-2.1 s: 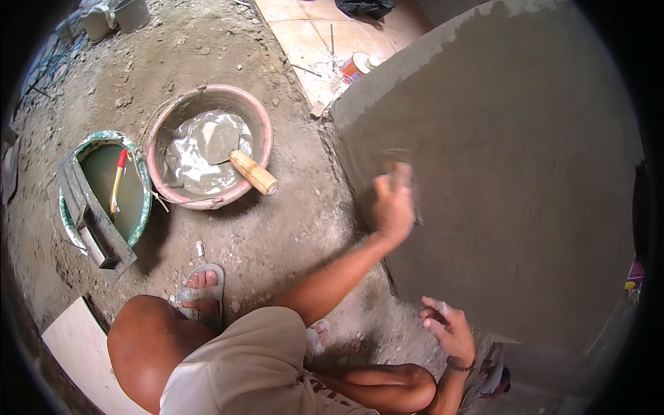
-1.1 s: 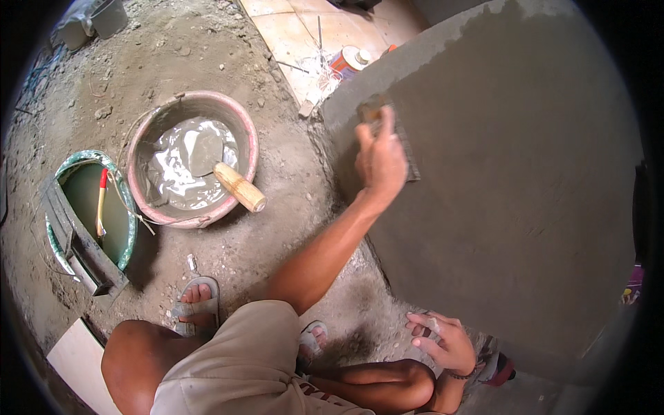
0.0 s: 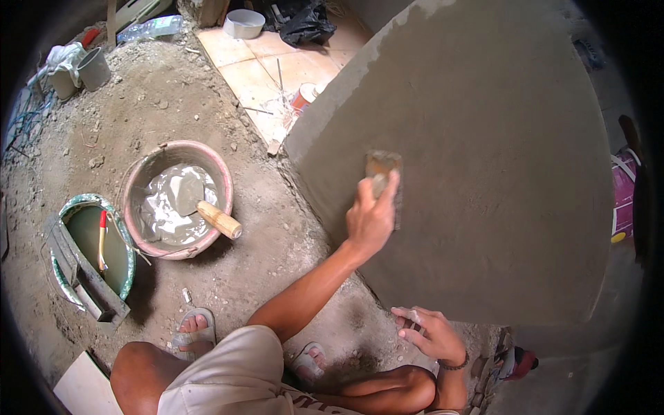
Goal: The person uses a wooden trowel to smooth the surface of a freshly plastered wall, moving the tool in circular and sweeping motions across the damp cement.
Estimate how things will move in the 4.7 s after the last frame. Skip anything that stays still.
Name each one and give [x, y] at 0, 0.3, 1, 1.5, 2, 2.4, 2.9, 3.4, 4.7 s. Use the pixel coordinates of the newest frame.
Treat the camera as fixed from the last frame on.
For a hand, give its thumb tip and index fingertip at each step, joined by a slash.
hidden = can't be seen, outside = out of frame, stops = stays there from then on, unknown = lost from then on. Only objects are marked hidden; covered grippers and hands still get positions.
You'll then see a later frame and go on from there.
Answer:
wooden plastering trowel: [384, 184] [411, 107] [424, 168] [489, 80] [419, 101] [388, 208] [503, 57] [343, 213] [372, 202]
left hand: [387, 201]/[393, 173] [419, 121]/[420, 85] [426, 194]/[441, 163] [487, 108]/[509, 75] [426, 117]/[432, 79] [384, 223]/[400, 204] [511, 79]/[518, 44] [341, 216]/[337, 194] [379, 212]/[370, 186]
right hand: [399, 333]/[394, 313] [403, 349]/[398, 329] [413, 339]/[410, 317] [407, 346]/[402, 327] [401, 359]/[394, 338] [403, 364]/[396, 343] [411, 363]/[408, 344] [406, 367]/[401, 349] [416, 371]/[413, 352]

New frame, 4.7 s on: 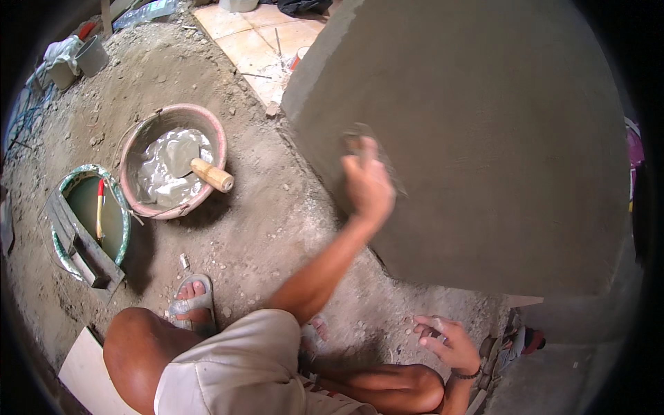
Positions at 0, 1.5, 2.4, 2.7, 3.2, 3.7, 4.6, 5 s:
wooden plastering trowel: [369, 156] [338, 183] [367, 177] [340, 181] [345, 180] [346, 176] [344, 167] [336, 161]
left hand: [377, 167]/[366, 139] [336, 181]/[321, 168] [366, 176]/[354, 153] [338, 179]/[327, 164] [349, 182]/[334, 163] [352, 179]/[339, 158] [344, 167]/[329, 150] [337, 161]/[321, 146]
right hand: [420, 341]/[417, 319] [416, 339]/[415, 315] [416, 332]/[412, 309] [412, 334]/[408, 311] [400, 324]/[392, 299] [407, 327]/[402, 302] [415, 331]/[416, 302] [412, 340]/[411, 313]

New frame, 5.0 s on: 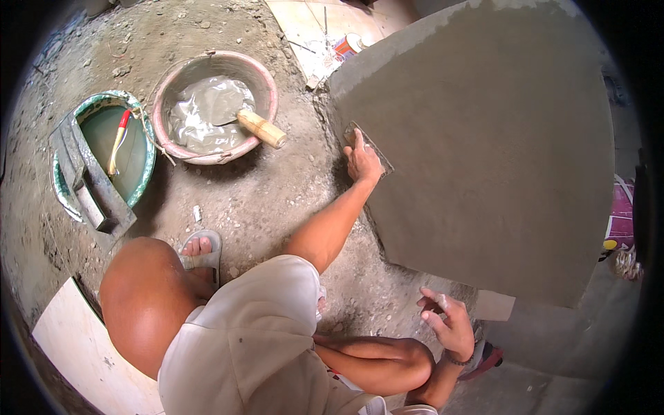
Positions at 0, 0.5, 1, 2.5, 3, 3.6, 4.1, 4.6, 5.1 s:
wooden plastering trowel: [366, 146] [366, 144] [354, 133] [348, 133] [356, 135] [386, 120] [398, 127] [440, 115] [432, 93]
left hand: [367, 147]/[355, 130] [371, 141]/[359, 125] [355, 130]/[344, 113] [350, 131]/[341, 114] [358, 135]/[350, 118] [393, 126]/[390, 100] [403, 130]/[408, 106] [443, 129]/[456, 102] [438, 100]/[441, 76]
right hand: [422, 315]/[423, 292] [431, 324]/[436, 300] [429, 319]/[432, 297] [410, 313]/[406, 293] [412, 304]/[408, 284] [420, 303]/[418, 281] [409, 304]/[406, 284] [408, 303]/[403, 282] [407, 311]/[401, 290]

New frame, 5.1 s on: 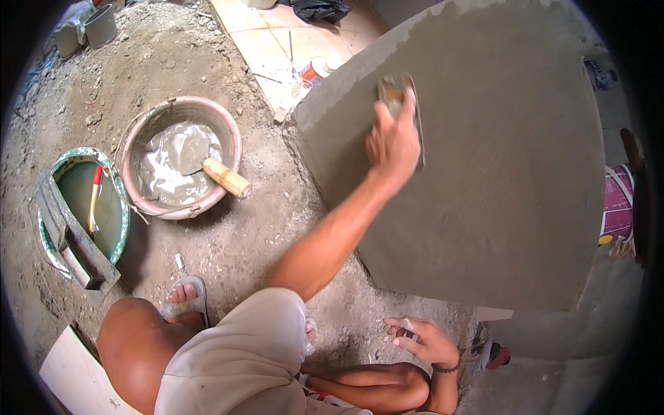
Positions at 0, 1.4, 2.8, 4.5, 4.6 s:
wooden plastering trowel: [399, 114] [464, 151] [452, 98] [525, 58] [533, 55]
left hand: [407, 121]/[408, 94] [458, 171]/[480, 148] [450, 109]/[475, 80] [527, 75]/[546, 51] [536, 73]/[553, 50]
right hand: [394, 341]/[387, 321] [398, 310]/[391, 291] [390, 324]/[382, 306] [392, 326]/[384, 311] [392, 326]/[385, 311]

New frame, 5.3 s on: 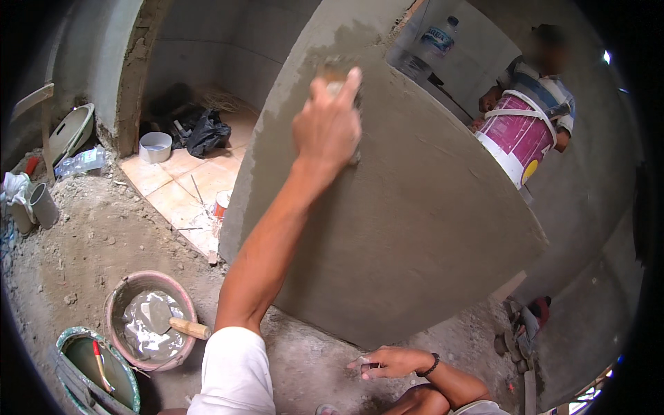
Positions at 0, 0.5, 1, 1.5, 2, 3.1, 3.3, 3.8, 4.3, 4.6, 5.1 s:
wooden plastering trowel: [338, 104] [314, 206] [333, 206] [347, 160] [362, 102] [330, 92] [356, 65] [343, 166] [332, 200] [333, 150] [320, 199]
left hand: [350, 114]/[358, 78] [312, 210]/[325, 183] [331, 217]/[349, 189] [346, 177]/[359, 141] [368, 121]/[376, 83] [336, 90]/[349, 59] [353, 72]/[371, 44] [342, 176]/[357, 147] [334, 209]/[340, 181] [336, 178]/[341, 146] [326, 203]/[327, 172]
right hand: [363, 376]/[349, 367] [369, 371]/[355, 361] [370, 365]/[357, 355] [369, 360]/[359, 350] [376, 361]/[367, 349] [368, 367]/[357, 356] [372, 368]/[360, 357] [369, 368]/[357, 356] [377, 362]/[368, 351] [377, 367]/[367, 356] [367, 366]/[358, 355]

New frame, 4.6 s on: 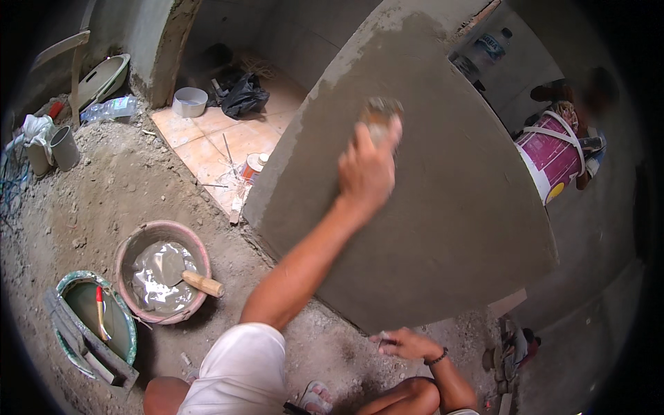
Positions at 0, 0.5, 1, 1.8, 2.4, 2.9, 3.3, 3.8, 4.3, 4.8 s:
wooden plastering trowel: [380, 131] [358, 175] [373, 166] [430, 104] [379, 172] [372, 197] [343, 191] [367, 195] [382, 167] [414, 122]
left hand: [378, 157]/[389, 129] [364, 180]/[370, 150] [377, 176]/[389, 147] [425, 128]/[443, 100] [378, 191]/[386, 163] [369, 211]/[375, 185] [347, 207]/[345, 180] [366, 209]/[369, 182] [384, 184]/[396, 155] [415, 143]/[426, 114]
right hand: [378, 351]/[370, 339] [369, 348]/[361, 336] [364, 344]/[356, 331] [368, 342]/[360, 331] [381, 351]/[374, 339] [380, 353]/[372, 341] [375, 356]/[365, 345] [371, 348]/[361, 336] [372, 344]/[365, 335] [374, 346]/[367, 335]

